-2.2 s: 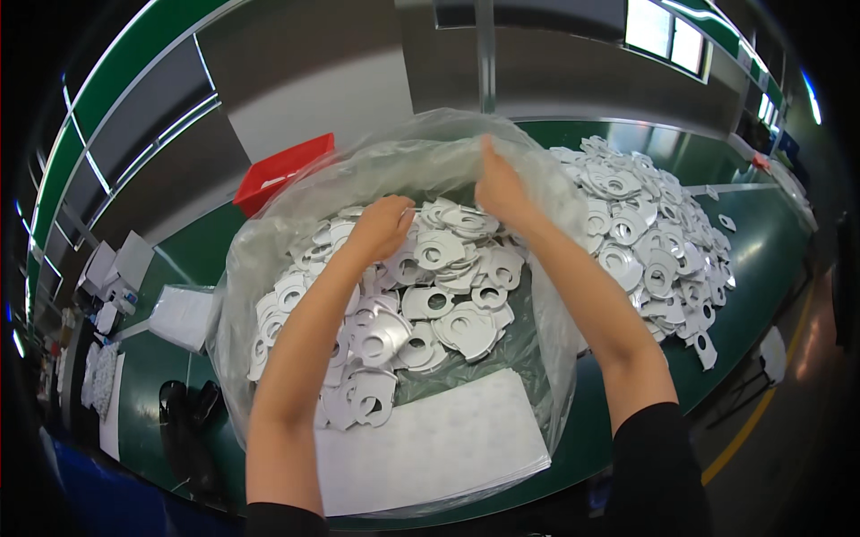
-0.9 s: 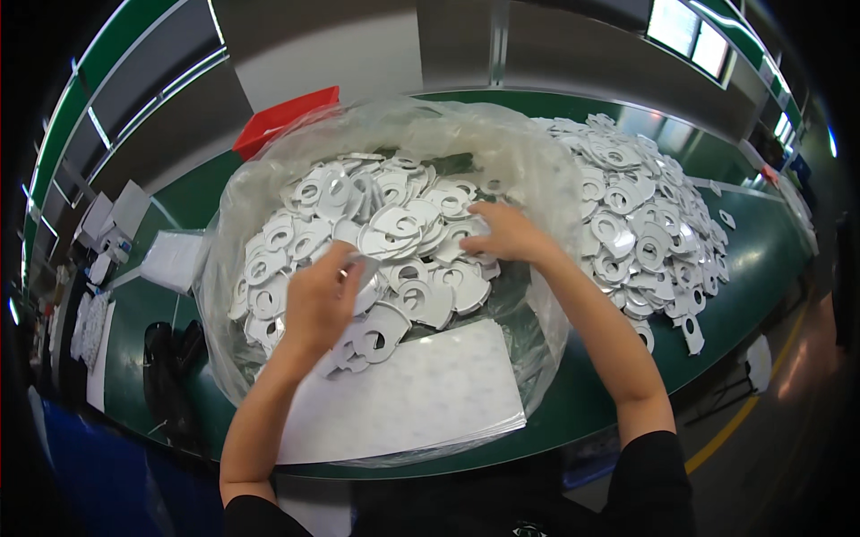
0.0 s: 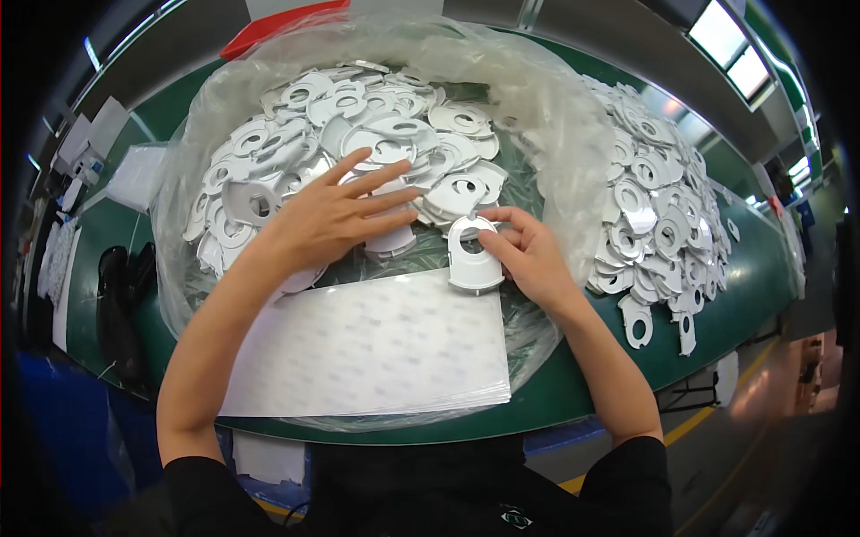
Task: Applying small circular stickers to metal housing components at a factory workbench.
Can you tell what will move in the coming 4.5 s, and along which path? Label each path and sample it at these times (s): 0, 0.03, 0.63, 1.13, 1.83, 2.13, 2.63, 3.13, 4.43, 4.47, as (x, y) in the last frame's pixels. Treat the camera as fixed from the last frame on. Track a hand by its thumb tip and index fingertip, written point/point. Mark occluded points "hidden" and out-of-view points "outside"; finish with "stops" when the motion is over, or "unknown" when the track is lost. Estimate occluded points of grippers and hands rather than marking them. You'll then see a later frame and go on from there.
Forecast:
white metal housing plate: (474, 255) (473, 255) (462, 259) (415, 269) (418, 267) (419, 266) (421, 286) (424, 281) stops
translucent ring sticker: hidden hidden hidden hidden hidden (474, 299) (516, 231) (476, 244) (427, 261) (427, 261)
left hand: (374, 228)/(412, 215) (377, 231)/(415, 215) (409, 235)/(452, 232) (376, 226)/(449, 242) (379, 225)/(448, 240) (380, 227)/(446, 242) (406, 241)/(443, 277) (387, 241)/(448, 270) stops
right hand: (487, 232)/(482, 223) (489, 232)/(484, 220) (473, 252)/(480, 232) (480, 311)/(485, 290) (478, 312)/(484, 301) (494, 316)/(499, 306) (545, 238)/(543, 245) (501, 248)/(495, 253) (454, 269)/(454, 274) (454, 269)/(454, 274)

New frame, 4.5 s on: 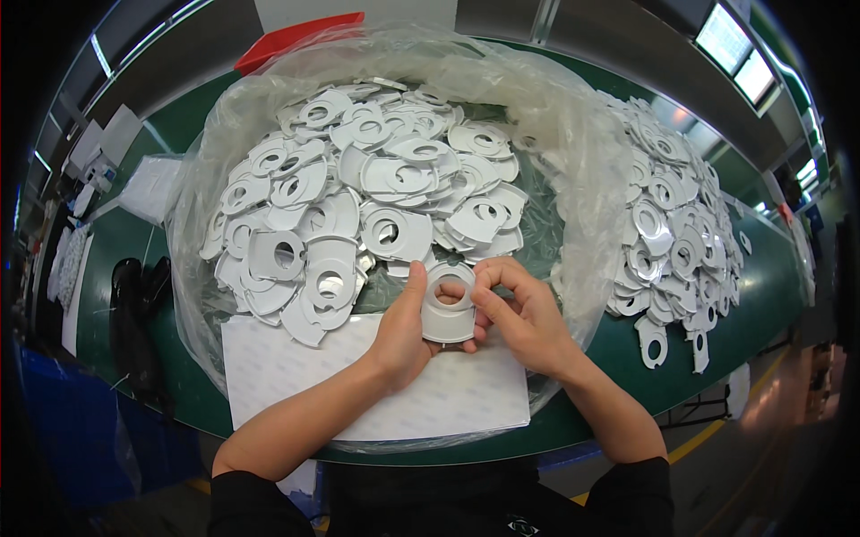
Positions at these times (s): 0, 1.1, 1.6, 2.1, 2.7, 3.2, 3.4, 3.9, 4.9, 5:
white metal housing plate: (449, 305) (451, 305) (461, 323) (457, 319) hidden hidden hidden hidden hidden hidden
white metal housing plate: (331, 274) (331, 274) (331, 274) (331, 274) (334, 260) (395, 285) (444, 326) (457, 303) stops
translucent ring sticker: (450, 286) (453, 289) (464, 306) (462, 303) hidden hidden hidden hidden hidden hidden
translucent ring sticker: hidden hidden hidden hidden hidden hidden hidden (539, 428) (457, 289) (458, 289)
left hand: (411, 260)/(471, 294) (413, 261)/(474, 295) (420, 269)/(491, 316) (413, 252)/(479, 316) (353, 297)/(331, 292) (400, 286)/(382, 289) (421, 267)/(453, 302) (421, 259)/(479, 283) (419, 261)/(477, 292) (419, 261)/(477, 292)
right hand: (477, 295)/(477, 300) (484, 289)/(482, 272) (473, 292)/(493, 306) (478, 313)/(498, 297) (646, 214)/(639, 196) (505, 374)/(504, 346) (506, 377)/(504, 349) (560, 405)/(573, 391) (481, 294)/(481, 297) (480, 294)/(480, 298)

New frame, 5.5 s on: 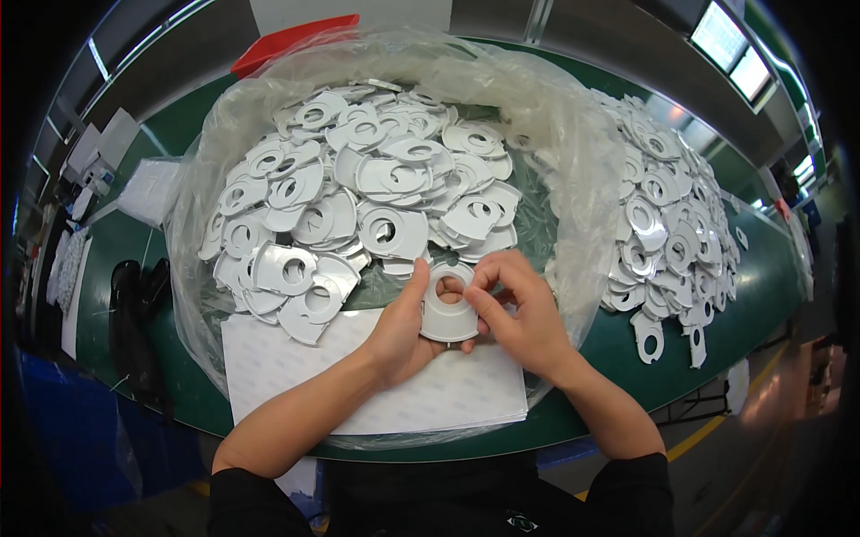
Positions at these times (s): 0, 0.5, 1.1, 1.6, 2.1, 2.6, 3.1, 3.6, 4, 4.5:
white metal housing plate: (449, 303) (455, 307) (463, 322) (470, 306) hidden hidden hidden hidden hidden hidden
white metal housing plate: (285, 270) (285, 270) (285, 270) (285, 270) (281, 268) (362, 262) (444, 291) (448, 290) (454, 296) (452, 296)
translucent ring sticker: (450, 287) (456, 292) (467, 306) (479, 288) hidden hidden hidden hidden hidden hidden
translucent ring sticker: hidden hidden hidden hidden hidden hidden hidden (528, 443) (457, 281) (460, 275)
left hand: (414, 257)/(468, 289) (418, 258)/(478, 294) (424, 262)/(486, 313) (433, 258)/(483, 297) (329, 315)/(312, 309) (376, 266)/(358, 276) (410, 251)/(462, 274) (413, 251)/(467, 273) (419, 253)/(474, 283) (418, 252)/(472, 284)
right hand: (471, 298)/(476, 295) (481, 287)/(476, 275) (469, 306)/(502, 293) (516, 271)/(512, 272) (527, 328)/(522, 300) (503, 382)/(506, 370) (507, 383)/(506, 369) (560, 440)/(564, 426) (484, 288)/(487, 291) (485, 273)/(479, 282)

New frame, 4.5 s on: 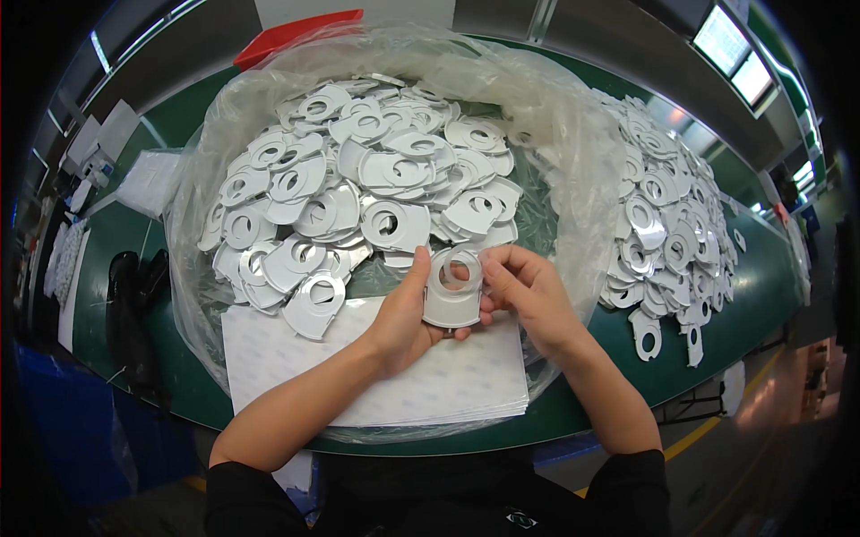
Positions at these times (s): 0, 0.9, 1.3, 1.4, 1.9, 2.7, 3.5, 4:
white metal housing plate: (451, 290) (448, 293) (448, 293) (448, 293) (447, 293) (457, 302) (459, 314) hidden
translucent ring sticker: (460, 270) (451, 275) (449, 277) (450, 277) (449, 278) (459, 287) (466, 298) hidden
left hand: (418, 246)/(471, 278) (411, 248)/(471, 278) (412, 248)/(473, 280) (412, 248)/(473, 280) (411, 249)/(470, 281) (414, 249)/(477, 296) (421, 243)/(480, 312) (389, 291)/(378, 257)
right hand: (485, 267)/(479, 277) (475, 279)/(475, 284) (472, 283)/(474, 288) (472, 282)/(474, 288) (470, 285)/(474, 289) (484, 276)/(481, 271) (484, 299)/(499, 293) (663, 206)/(653, 200)

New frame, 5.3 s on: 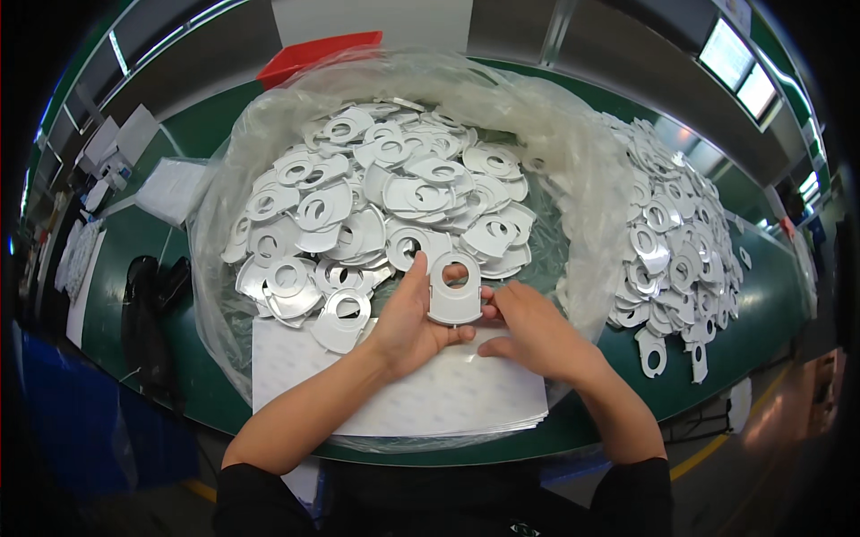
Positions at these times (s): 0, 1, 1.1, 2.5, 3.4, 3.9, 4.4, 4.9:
white metal housing plate: (454, 287) (460, 304) (460, 305) (460, 303) (459, 305) (462, 305) (471, 324) (467, 321)
translucent ring sticker: hidden (464, 290) (464, 290) (465, 288) (464, 288) (462, 290) (475, 310) (473, 306)
left hand: (422, 254)/(464, 277) (432, 264)/(478, 295) (433, 264)/(478, 295) (430, 264)/(475, 295) (444, 269)/(478, 297) (468, 302)/(479, 298) (446, 277)/(497, 319) (430, 257)/(483, 320)
right hand: (490, 349)/(494, 314) (489, 298)/(489, 303) (490, 298)/(489, 303) (487, 297)/(487, 300) (483, 299)/(487, 299) (490, 295)/(487, 285) (488, 294)/(506, 311) (487, 316)/(513, 312)

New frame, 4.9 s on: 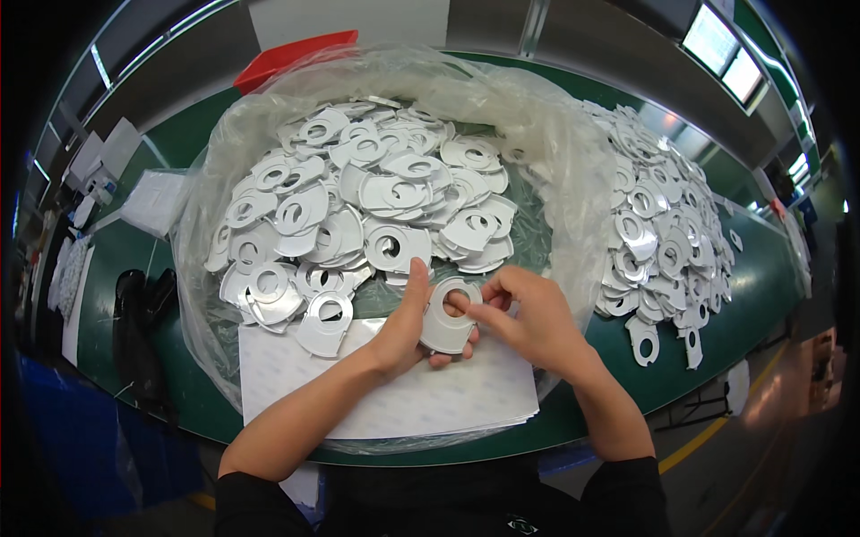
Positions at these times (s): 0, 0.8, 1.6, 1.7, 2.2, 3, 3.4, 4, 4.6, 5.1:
white metal housing plate: (325, 322) (327, 319) (436, 297) (440, 298) (451, 305) (447, 309) (447, 308) (446, 310) (457, 320) (461, 333)
translucent ring sticker: hidden hidden hidden hidden (478, 285) (450, 295) (449, 296) (444, 294) (458, 305) (467, 315)
left hand: (408, 254)/(467, 315) (330, 337)/(313, 284) (419, 269)/(452, 267) (414, 266)/(455, 268) (417, 267)/(474, 284) (417, 268)/(474, 290) (415, 267)/(474, 290) (453, 297)/(463, 298) (467, 308)/(478, 311) (421, 272)/(484, 323)
right hand: (471, 311)/(497, 306) (532, 287)/(528, 266) (489, 378)/(480, 357) (489, 377)/(483, 360) (500, 295)/(508, 277) (472, 294)/(480, 282) (471, 296)/(480, 285) (475, 303)/(476, 287) (480, 293)/(476, 289) (464, 314)/(497, 310)

